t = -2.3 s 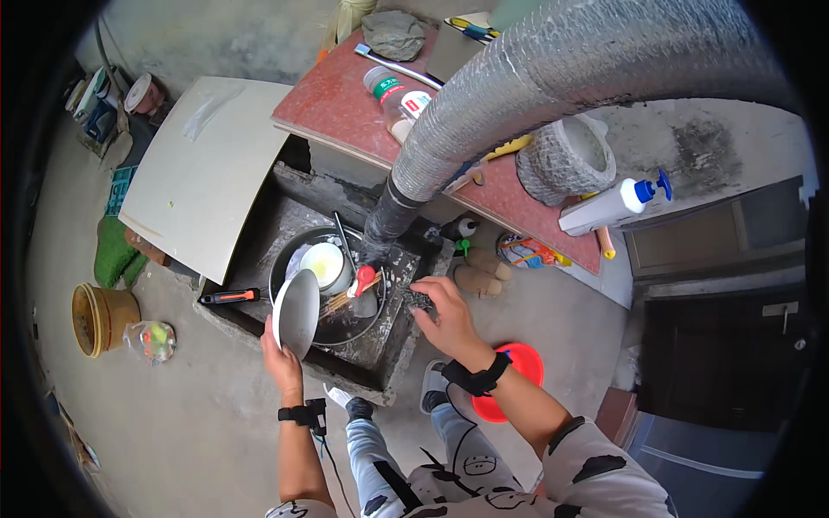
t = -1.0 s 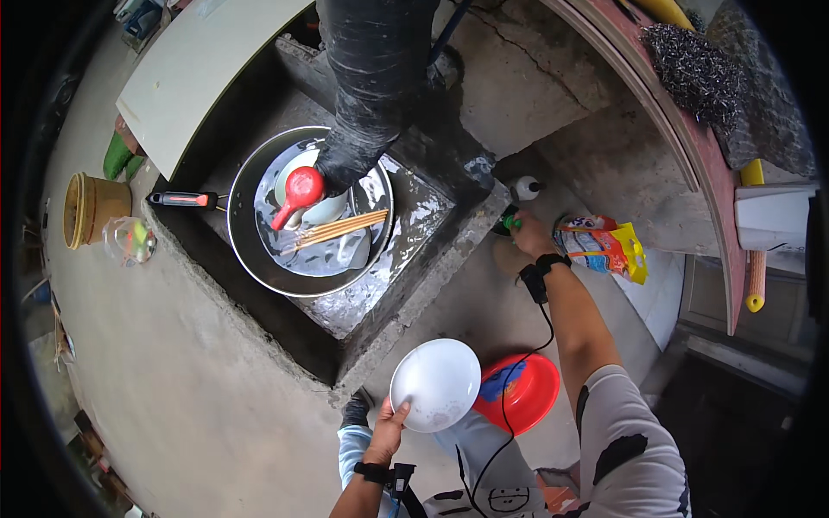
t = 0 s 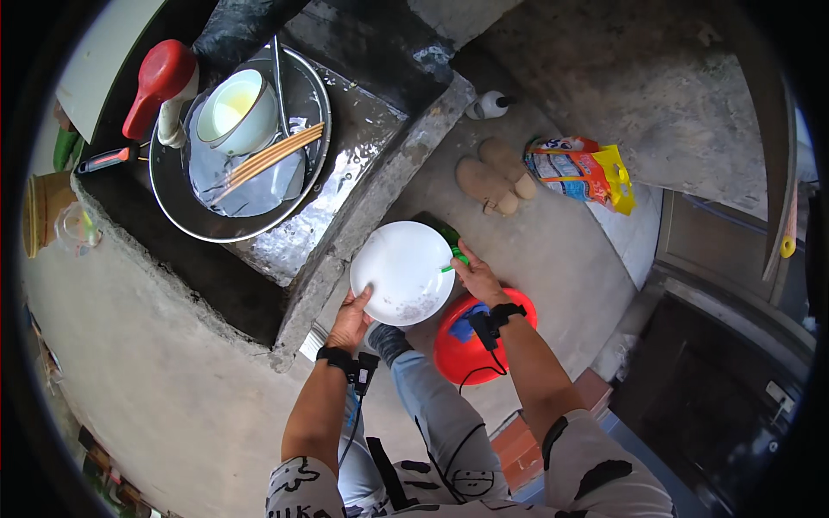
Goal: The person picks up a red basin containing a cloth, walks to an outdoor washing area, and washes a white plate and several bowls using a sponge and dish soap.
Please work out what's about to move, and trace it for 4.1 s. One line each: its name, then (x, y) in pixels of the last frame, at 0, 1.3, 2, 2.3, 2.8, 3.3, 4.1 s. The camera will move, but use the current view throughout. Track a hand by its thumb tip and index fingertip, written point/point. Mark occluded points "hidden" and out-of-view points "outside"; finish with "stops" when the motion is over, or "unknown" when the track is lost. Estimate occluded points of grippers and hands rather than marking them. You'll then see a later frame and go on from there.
white plate: (403, 272) (391, 377) (224, 396) (280, 439) (260, 488) (217, 500) (252, 489)
steel wool scrubber: hidden hidden (272, 455) (225, 480) (231, 421) (273, 372) (171, 428)
green dish soap pump bottle: (444, 243) (458, 182) stops
left hand: (369, 287)/(370, 277) (341, 396)/(345, 373) (166, 451)/(191, 400) (191, 468)/(212, 422) (183, 501)/(191, 451) (167, 510)/(163, 459) (170, 499)/(181, 450)
right hand: (451, 261)/(459, 244) (506, 181)/(517, 140) outside outside/(214, 493) (268, 517)/(208, 478) (319, 504)/(248, 445) (219, 511)/(146, 457)

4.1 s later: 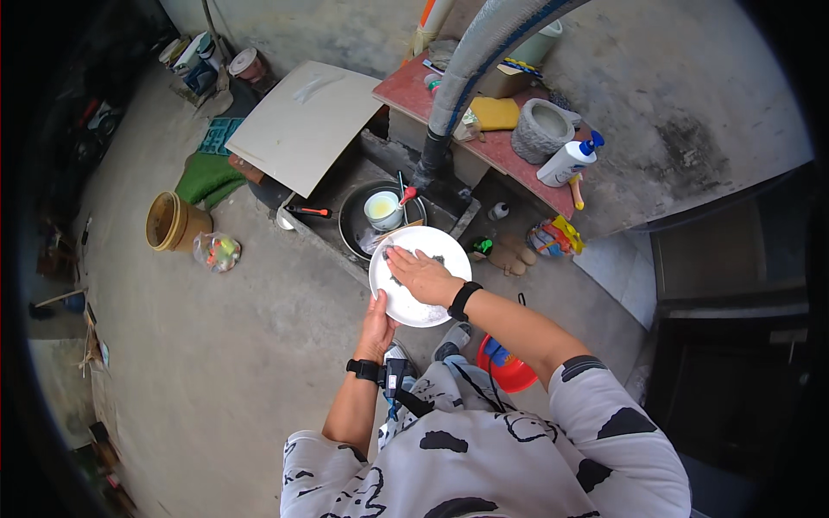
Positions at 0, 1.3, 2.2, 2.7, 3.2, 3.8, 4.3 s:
white plate: (420, 276) (355, 226) (348, 199) (349, 219) (343, 213) (339, 208) (338, 198)
steel wool scrubber: (396, 264) (395, 267) (388, 248) (345, 234) (388, 250) (378, 262) (380, 257)
left hand: (378, 289)/(387, 281) (335, 246)/(340, 242) (326, 211)/(331, 211) (324, 234)/(330, 235) (321, 235)/(328, 236) (324, 242)/(321, 230) (323, 233)/(323, 217)
right hand: (410, 276)/(396, 257) (395, 250)/(401, 246) (381, 232)/(385, 225) (351, 240)/(344, 222) (376, 233)/(386, 229) (371, 248)/(375, 243) (374, 242)/(376, 236)

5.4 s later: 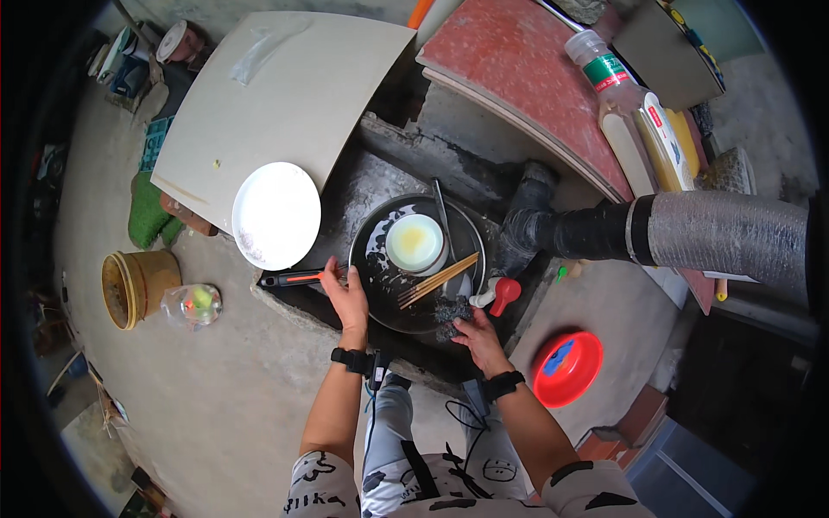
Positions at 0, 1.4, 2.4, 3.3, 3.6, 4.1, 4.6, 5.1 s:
steel wool scrubber: (451, 317) (465, 313) (436, 290) (505, 329) (526, 306) (424, 315) (439, 315) (467, 325)
pale blue-white bowl with floral print: (414, 242) (405, 269) (441, 298) (442, 284) (442, 287) (442, 291) (439, 304) (451, 289)
left hand: (346, 268)/(326, 261) (379, 261)/(392, 236) (431, 308)/(436, 279) (476, 330)/(519, 309) (513, 308)/(531, 288) (448, 320)/(418, 298) (436, 331)/(451, 309) (456, 338)/(465, 316)
right hand: (454, 320)/(458, 304) (464, 315)/(472, 295) (454, 296)/(451, 286) (476, 287)/(471, 268) unknown

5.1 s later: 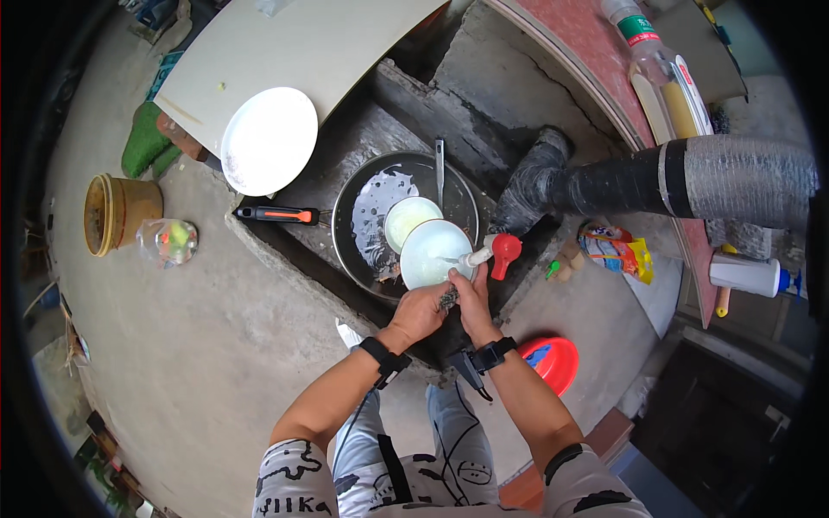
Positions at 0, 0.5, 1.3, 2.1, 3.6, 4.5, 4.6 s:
steel wool scrubber: (448, 298) (426, 302) (408, 282) (419, 257) (451, 291) (502, 264) (505, 268)
pale blue-white bowl with floral print: (437, 256) (425, 270) (453, 244) (416, 266) (450, 242) (443, 260) (443, 260)
left hand: (433, 311)/(447, 287) (426, 311)/(442, 291) (407, 295)/(406, 274) (402, 307)/(403, 299) (450, 267)/(452, 245) (443, 270)/(444, 251) (442, 270)/(443, 252)
right hand: (455, 266)/(459, 250) (451, 268)/(455, 250) (452, 269)/(462, 228) (438, 270)/(442, 242) (470, 270)/(454, 267) (487, 269)/(516, 234) (488, 273)/(517, 240)

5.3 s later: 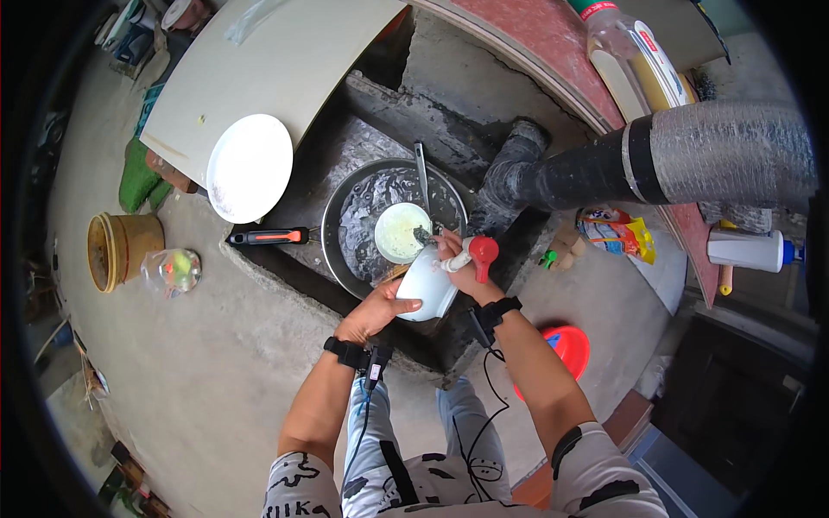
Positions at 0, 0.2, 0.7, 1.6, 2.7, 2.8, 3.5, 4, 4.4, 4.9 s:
steel wool scrubber: (426, 236) (404, 271) (444, 298) (456, 305) (493, 280) (496, 278) (514, 278) (661, 234) (674, 197) (674, 197)
pale blue-white bowl with floral print: (426, 284) (408, 302) (427, 258) (420, 277) (426, 248) (429, 252) (391, 286) (343, 289) (387, 327) (523, 382)
left hand: (422, 303)/(428, 282) (416, 308)/(421, 291) (415, 282)/(421, 261) (383, 278)/(401, 266) (440, 290)/(441, 275) (434, 293)/(437, 278) (361, 294)/(371, 279) (310, 297)/(328, 281) (359, 338)/(369, 316) (514, 397)/(508, 373)
right hand: (434, 254)/(427, 239) (417, 280)/(403, 264) (461, 261)/(436, 264) (462, 267)/(452, 265) (483, 285)/(499, 252) (486, 285)/(497, 242) (502, 283)/(519, 242) (654, 254)/(686, 214) (630, 320)/(646, 298) (579, 386)/(575, 378)

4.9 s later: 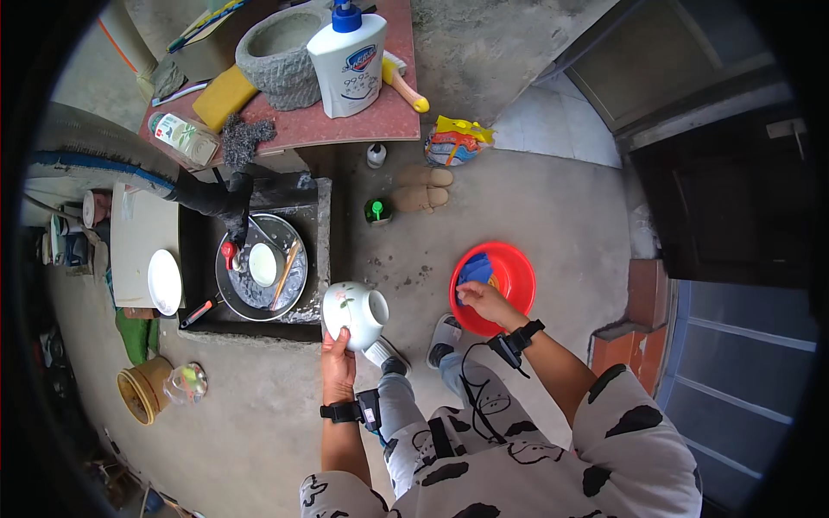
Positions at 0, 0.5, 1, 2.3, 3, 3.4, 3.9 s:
pale blue-white bowl with floral print: (354, 316) (387, 297) (384, 250) (379, 257) (345, 294) (296, 298) (311, 288)
left hand: (342, 330)/(339, 314) (388, 307)/(387, 301) (396, 268)/(399, 270) (407, 278)/(406, 276) (350, 332)/(349, 304) (357, 324)/(348, 297) (325, 324)/(320, 298)
right hand: (459, 294)/(456, 289) (445, 262)/(446, 258) (386, 208)/(384, 197) (394, 255)/(394, 247) (353, 269)/(338, 245) (314, 287)/(310, 237) (320, 273)/(312, 234)

